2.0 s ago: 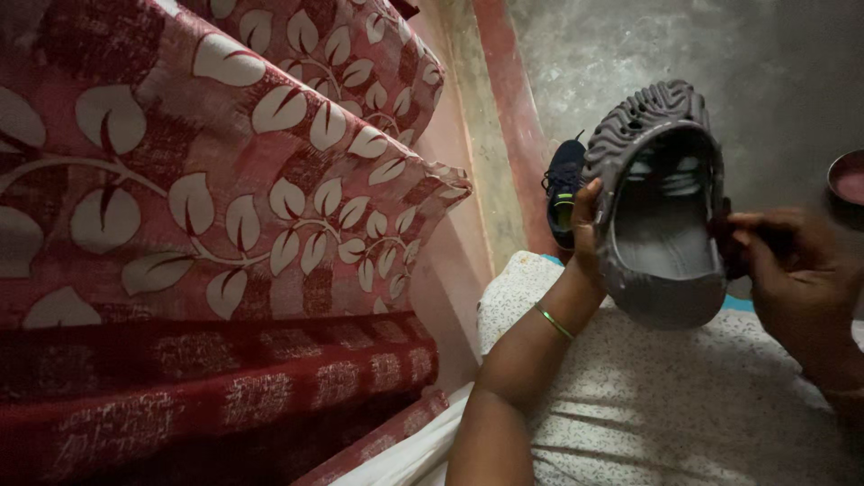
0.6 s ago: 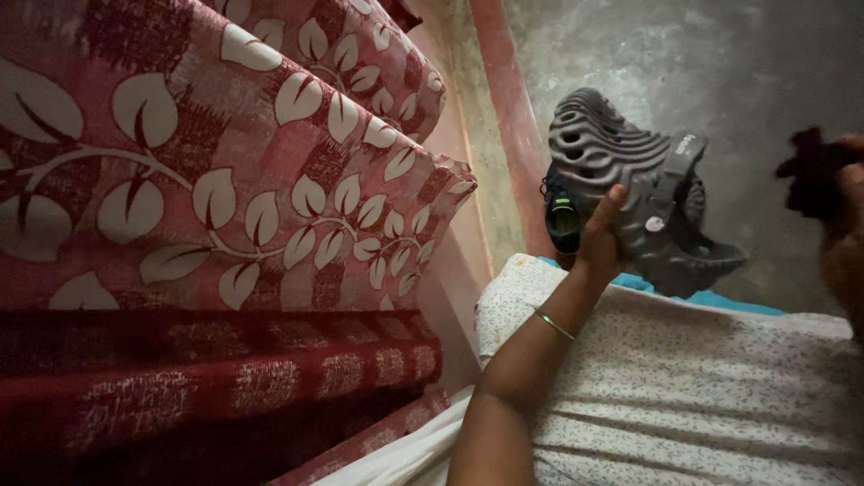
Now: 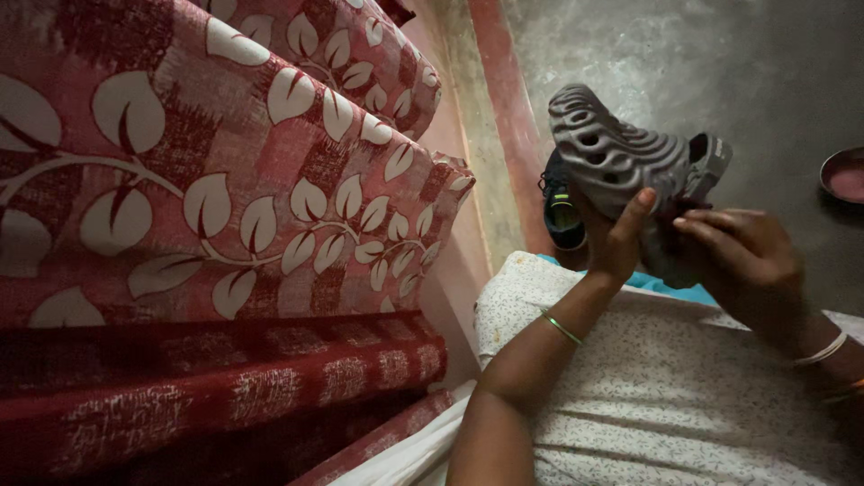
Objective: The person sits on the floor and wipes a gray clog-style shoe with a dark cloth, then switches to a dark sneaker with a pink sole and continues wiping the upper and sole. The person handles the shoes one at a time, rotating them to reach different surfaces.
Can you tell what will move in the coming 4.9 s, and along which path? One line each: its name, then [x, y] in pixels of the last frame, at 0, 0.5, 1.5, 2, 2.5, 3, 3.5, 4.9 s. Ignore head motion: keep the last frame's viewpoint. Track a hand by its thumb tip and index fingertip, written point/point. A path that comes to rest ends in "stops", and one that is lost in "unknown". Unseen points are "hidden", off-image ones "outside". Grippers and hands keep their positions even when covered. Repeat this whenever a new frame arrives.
gray ridged clog: [637, 173] [639, 181] [617, 179] [613, 166] [610, 171] [634, 181] [662, 177] [665, 178]
dark maroon cloth: [682, 223] [786, 181] [695, 196] [684, 216] [683, 234] [706, 237] [729, 231] [738, 203]
left hand: [646, 195]/[584, 164] [647, 198]/[595, 161] [611, 199]/[594, 167] [639, 220]/[577, 165] [629, 236]/[567, 162] [635, 248]/[587, 170] [652, 268]/[603, 160] [679, 241]/[630, 171]
right hand: [687, 249]/[687, 225] [787, 180]/[799, 168] [719, 205]/[715, 197] [686, 219]/[686, 199] [684, 249]/[672, 229] [705, 252]/[693, 229] [711, 227]/[722, 216] [740, 212]/[741, 196]

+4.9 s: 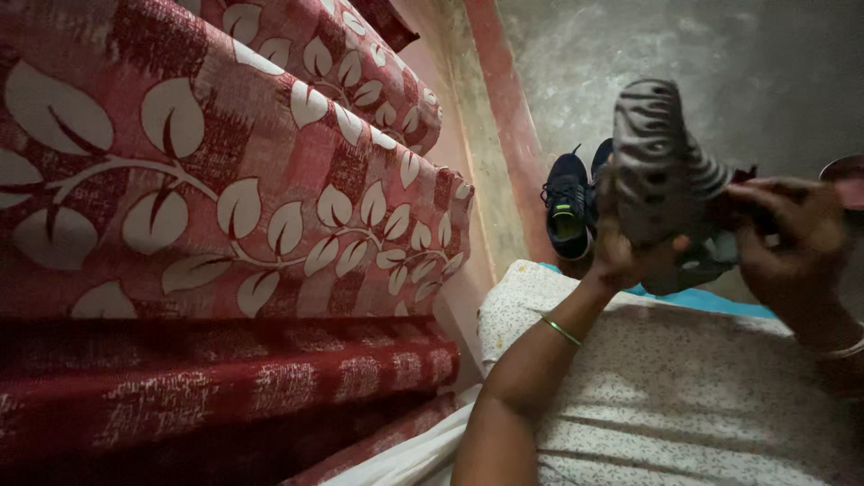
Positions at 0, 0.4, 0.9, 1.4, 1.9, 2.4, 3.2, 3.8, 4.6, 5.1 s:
gray ridged clog: [664, 182] [703, 192] [671, 193] [674, 191] [695, 192] [662, 187] [734, 176] [716, 167] [648, 176] [666, 202]
dark maroon cloth: [736, 203] [784, 189] [713, 200] [761, 183] [738, 198] [766, 187] [821, 187] [789, 195] [724, 207] [764, 157]
left hand: [681, 243]/[631, 177] [703, 271]/[657, 170] [682, 253]/[641, 167] [677, 238]/[633, 160] [697, 248]/[661, 160] [653, 220]/[627, 160] [681, 227]/[641, 184] [758, 280]/[741, 239] [582, 202]/[631, 168] [651, 211]/[687, 205]
right hand: [739, 211]/[738, 195] [761, 207]/[765, 194] [709, 221]/[707, 207] [758, 209]/[760, 186] [721, 235]/[719, 217] [764, 202]/[763, 189] [784, 189]/[804, 164] [757, 200]/[786, 164] [708, 213]/[717, 181] [768, 185]/[761, 156]

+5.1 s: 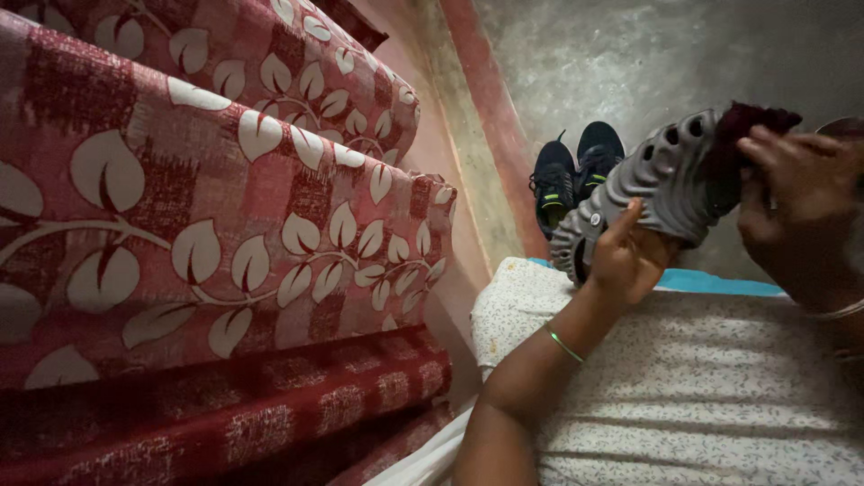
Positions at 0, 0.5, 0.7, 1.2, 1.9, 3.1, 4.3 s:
gray ridged clog: [651, 189] [630, 179] [636, 175] [645, 183] [642, 203] [622, 205] [621, 209]
dark maroon cloth: [745, 139] [679, 194] [716, 191] [706, 180] [750, 154] [695, 186] [683, 182]
left hand: [636, 199]/[672, 191] [591, 183]/[628, 170] [589, 182]/[621, 164] [591, 194]/[637, 171] [622, 203]/[652, 202] [619, 192]/[672, 200] [668, 229]/[677, 225]
right hand: [751, 168]/[742, 139] [695, 230]/[674, 205] [731, 195]/[721, 180] [715, 188]/[717, 176] [759, 166]/[761, 146] [716, 199]/[708, 170] [700, 197]/[692, 171]

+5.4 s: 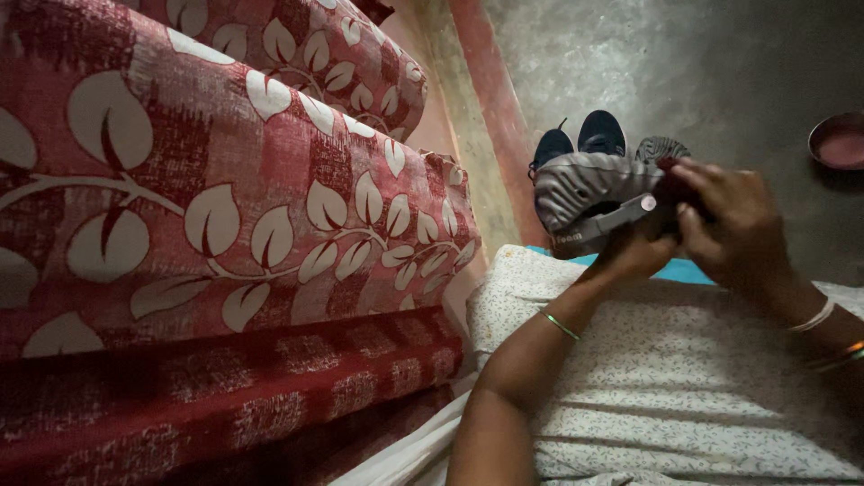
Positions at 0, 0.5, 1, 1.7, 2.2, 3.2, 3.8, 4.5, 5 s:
gray ridged clog: [621, 198] [619, 202] [623, 204] [624, 207] [648, 192] [639, 201] [643, 189] [649, 196] [639, 200]
dark maroon cloth: [678, 186] [650, 189] [671, 210] [681, 191] [674, 210] [702, 181] [669, 210] [766, 168] [685, 184]
left hand: [682, 232]/[685, 213] [668, 236]/[679, 211] [671, 235]/[680, 221] [684, 238]/[686, 221] [665, 231]/[671, 231] [648, 204]/[671, 216] [590, 172]/[654, 164] [628, 188]/[647, 205] [623, 175]/[660, 183]
right hand: [686, 208]/[681, 171] [652, 228]/[640, 195] [696, 212]/[671, 199] [697, 210]/[676, 186] [692, 222]/[673, 192] [703, 197]/[700, 174] [678, 218]/[666, 188] [744, 175]/[749, 151] [686, 212]/[677, 189]

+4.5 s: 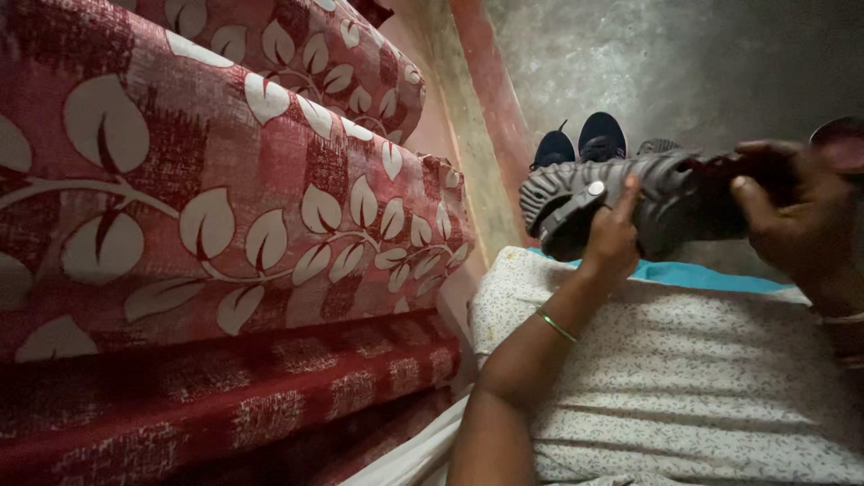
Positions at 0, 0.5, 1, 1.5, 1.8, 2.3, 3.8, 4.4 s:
gray ridged clog: [648, 200] [638, 204] [637, 197] [641, 205] [639, 202] [635, 196] [628, 186] [636, 180]
dark maroon cloth: [763, 173] [682, 188] [654, 245] [710, 182] [694, 185] [653, 235] [656, 240] [764, 164]
left hand: [627, 191]/[646, 208] [621, 179]/[658, 187] [602, 175]/[639, 170] [623, 196]/[652, 198] [615, 186]/[648, 188] [601, 179]/[635, 172] [582, 171]/[615, 157] [566, 165]/[614, 155]
right hand: [741, 180]/[746, 156] [684, 216]/[675, 194] [658, 241]/[646, 223] [709, 180]/[725, 172] [691, 196]/[695, 178] [662, 243]/[651, 222] [653, 249]/[649, 235] [720, 180]/[750, 144]

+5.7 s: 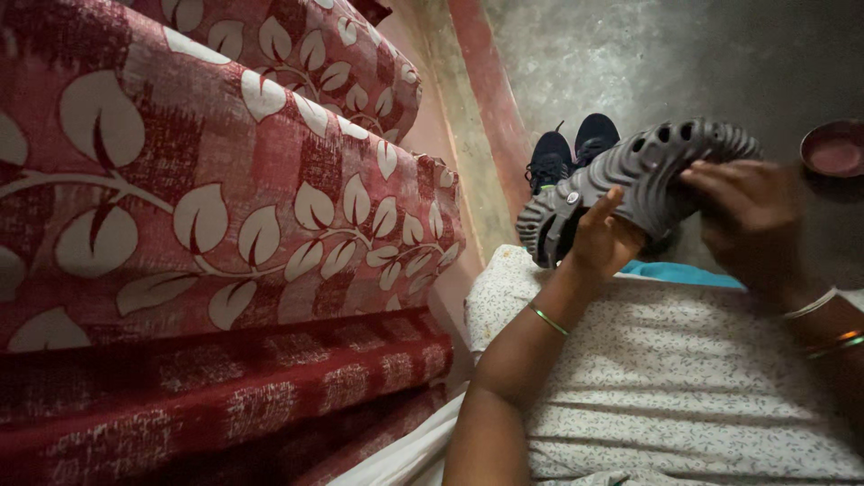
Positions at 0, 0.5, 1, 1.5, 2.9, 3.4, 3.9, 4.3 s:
dark maroon cloth: [697, 185] [706, 193] [716, 183] [728, 185] [729, 162] [678, 201] [654, 221] [756, 151]
left hand: [616, 187]/[654, 183] [594, 177]/[641, 162] [614, 186]/[650, 178] [593, 174]/[634, 156] [573, 171]/[612, 144] [567, 177]/[605, 147] [596, 182]/[642, 162] [634, 189]/[644, 174]
right hand: [708, 196]/[691, 177] [711, 190]/[707, 183] [729, 195]/[719, 170] [721, 189]/[720, 177] [738, 175]/[731, 157] [682, 214]/[673, 196] [669, 225]/[654, 211] [765, 157]/[765, 141]

